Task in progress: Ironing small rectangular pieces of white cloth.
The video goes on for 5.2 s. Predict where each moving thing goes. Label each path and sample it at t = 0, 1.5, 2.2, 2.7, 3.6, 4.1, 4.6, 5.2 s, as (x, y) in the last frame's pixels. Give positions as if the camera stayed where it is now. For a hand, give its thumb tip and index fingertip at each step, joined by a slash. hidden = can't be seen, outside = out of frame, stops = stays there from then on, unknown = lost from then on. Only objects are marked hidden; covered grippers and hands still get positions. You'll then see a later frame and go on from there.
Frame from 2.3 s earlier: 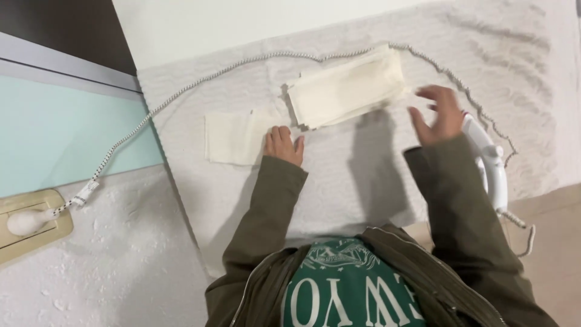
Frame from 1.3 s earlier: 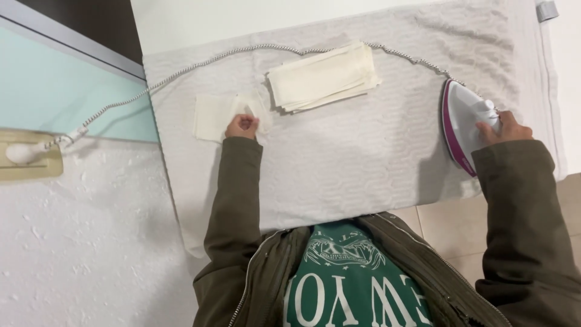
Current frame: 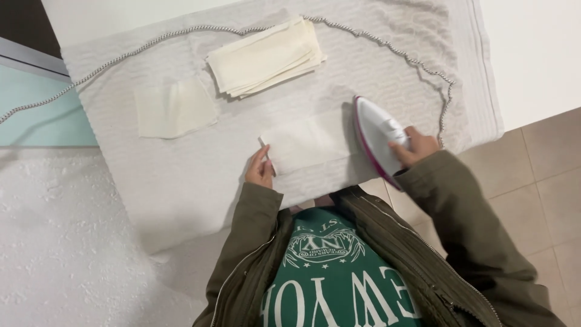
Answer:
white and magenta iron: (381, 141) (306, 139) (394, 110) (421, 100) stops
rectangular white cloth piece: (307, 143) (333, 128) (333, 128) (327, 129) (297, 134) (296, 136) (297, 138) (285, 137)
left hand: (267, 161)/(267, 145) (265, 154)/(266, 140) (285, 137)/(278, 122) (289, 132)/(286, 128) (260, 131)/(257, 125) (255, 135)/(255, 133) (249, 142)/(257, 134) (335, 137)/(327, 107)
right hand: (391, 143)/(400, 138) (312, 148)/(327, 144) (402, 108)/(418, 108) (322, 120)/(316, 99) (340, 112)/(340, 105) (341, 108)/(341, 104) (350, 110)/(341, 106) (353, 116)/(339, 104)

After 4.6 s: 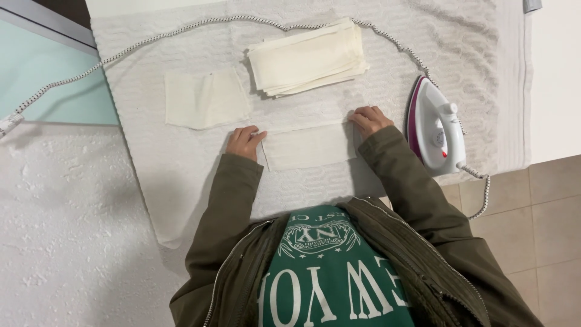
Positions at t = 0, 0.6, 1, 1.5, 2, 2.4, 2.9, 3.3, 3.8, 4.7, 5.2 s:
white and magenta iron: (436, 127) (436, 127) (430, 122) (382, 125) (364, 119) (357, 117) (347, 115) (334, 116) (318, 117) (285, 123) (283, 119)
left hand: (254, 141)/(264, 134) (341, 147)/(338, 116) (340, 144)/(337, 116) (338, 145)/(334, 117) (288, 130)/(296, 121) (286, 128)/(284, 124) (276, 136)/(283, 126) (270, 142)/(275, 127) (253, 137)/(257, 130) (232, 142)/(235, 131) (236, 142)/(238, 130)
right hand: (360, 123)/(352, 117) (363, 129)/(351, 115) (433, 126)/(457, 113) (381, 137)/(394, 121) (367, 130)/(377, 113) (361, 129)/(372, 114) (347, 129)/(358, 110) (334, 130)/(345, 109) (318, 130)/(327, 107) (285, 135)/(300, 118) (285, 128)/(295, 108)

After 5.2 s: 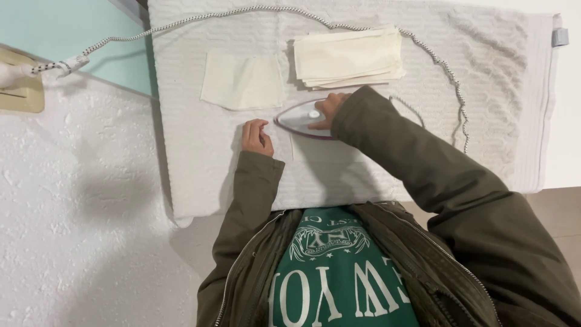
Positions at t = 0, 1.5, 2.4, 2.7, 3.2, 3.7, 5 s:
white and magenta iron: (311, 118) (382, 127) (372, 140) (349, 138) (302, 133) (296, 137) (423, 124)
rectangular white cloth piece: (327, 149) (327, 149) (327, 149) (327, 149) (327, 149) (327, 149) (370, 129)
left hand: (260, 135)/(265, 124) (274, 141)/(284, 119) (288, 128)/(280, 124) (287, 127)/(280, 126) (264, 124)/(264, 113) (262, 125)/(264, 110) (345, 122)/(348, 116)
right hand: (310, 128)/(322, 109) (379, 133)/(394, 121) (378, 134)/(382, 141) (354, 136)/(360, 142) (303, 134)/(316, 134) (296, 137)/(311, 138) (432, 124)/(442, 118)

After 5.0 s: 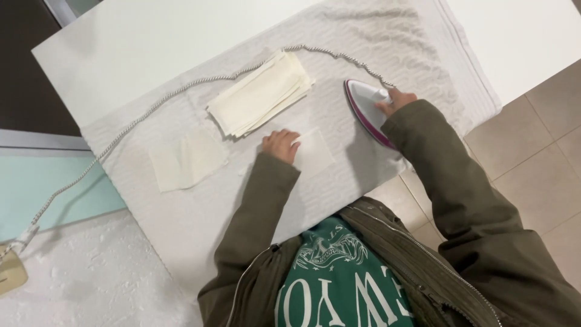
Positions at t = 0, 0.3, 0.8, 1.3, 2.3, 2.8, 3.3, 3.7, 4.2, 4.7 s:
white and magenta iron: (371, 109) (384, 107) (384, 107) (384, 107) (384, 107) (384, 107) (384, 107) (384, 107) (384, 107) (373, 109)
rectangular white cloth piece: (300, 156) (317, 145) (328, 143) (318, 165) (287, 183) (292, 180) (295, 180) (298, 179) (286, 180) (286, 180)
left hand: (298, 145)/(297, 138) (310, 132)/(305, 130) (313, 129)/(310, 113) (290, 169)/(281, 145) (253, 163)/(248, 160) (254, 159)/(257, 155) (250, 162)/(258, 157) (291, 182)/(288, 153) (331, 187)/(323, 158) (331, 184)/(325, 156)
right hand: (377, 106)/(387, 94) (342, 132)/(345, 115) (318, 156)/(320, 138) (306, 138)/(302, 128) (332, 161)/(331, 155) (336, 159)/(334, 154) (339, 162)/(334, 158) (344, 167)/(334, 160) (341, 171)/(332, 161) (372, 106)/(384, 97)

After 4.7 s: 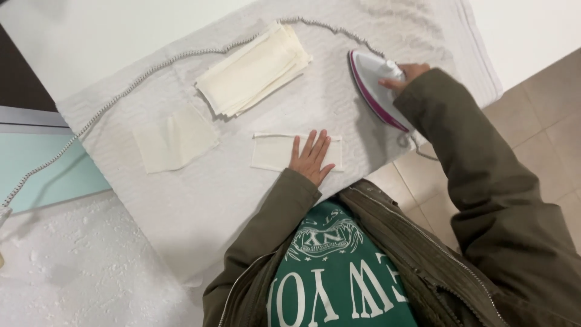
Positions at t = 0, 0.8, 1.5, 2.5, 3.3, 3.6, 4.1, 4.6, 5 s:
white and magenta iron: (379, 87) (360, 144) (343, 139) (294, 134) (274, 130) (295, 134) (346, 139) (371, 141) (350, 145)
left hand: (333, 165)/(328, 136) (313, 156)/(308, 132) (254, 137)/(254, 135) (242, 145)/(250, 134) (235, 149)/(233, 134) (253, 149)/(256, 126) stops
right hand: (379, 84)/(391, 75) (360, 153)/(377, 143) (342, 148)/(357, 134) (294, 142)/(309, 126) (276, 138)/(292, 121) (300, 143)/(315, 127) (350, 147)/(368, 137) (375, 150)/(395, 142) (355, 150)/(373, 140)

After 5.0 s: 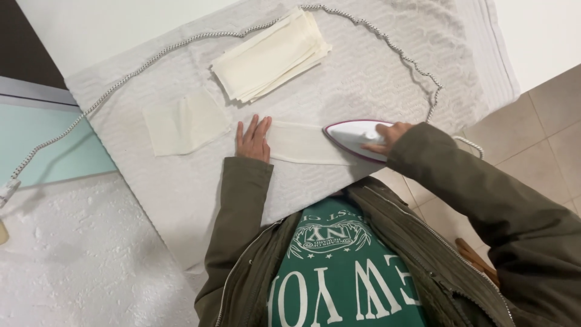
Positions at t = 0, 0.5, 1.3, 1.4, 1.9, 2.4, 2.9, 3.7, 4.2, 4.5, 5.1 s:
white and magenta iron: (363, 140) (301, 127) (286, 126) (293, 132) (371, 114) (373, 106) (373, 106) (382, 106) (395, 101) (401, 94) (413, 89)
rectangular white cloth piece: (311, 144) (311, 144) (311, 144) (311, 144) (306, 146) (298, 144) (259, 63) (254, 55) stops
rectangular white cloth piece: (186, 124) (186, 124) (186, 124) (186, 124) (186, 124) (186, 124) (186, 124) (177, 121) (185, 121) (270, 106) (324, 105)
rectangular white cloth piece: hidden hidden hidden hidden hidden hidden hidden hidden hidden (224, 116) (238, 114)
left hand: (260, 141)/(267, 118) (254, 139)/(248, 115) (248, 139)/(244, 115) (249, 138)/(248, 116) (269, 128)/(264, 120) (266, 129)/(262, 125) (218, 70)/(208, 53) (214, 107)/(208, 111) (191, 122)/(186, 120) (295, 113)/(308, 112) (310, 152)/(301, 128)
right hand: (364, 147)/(382, 138) (309, 135)/(327, 120) (297, 135)/(315, 122) (303, 139)/(320, 124) (373, 118)/(391, 109) (316, 142)/(308, 123) (302, 40)/(305, 28) (401, 112)/(422, 97) (413, 98)/(427, 92) (420, 91)/(436, 91) (423, 90)/(440, 95)

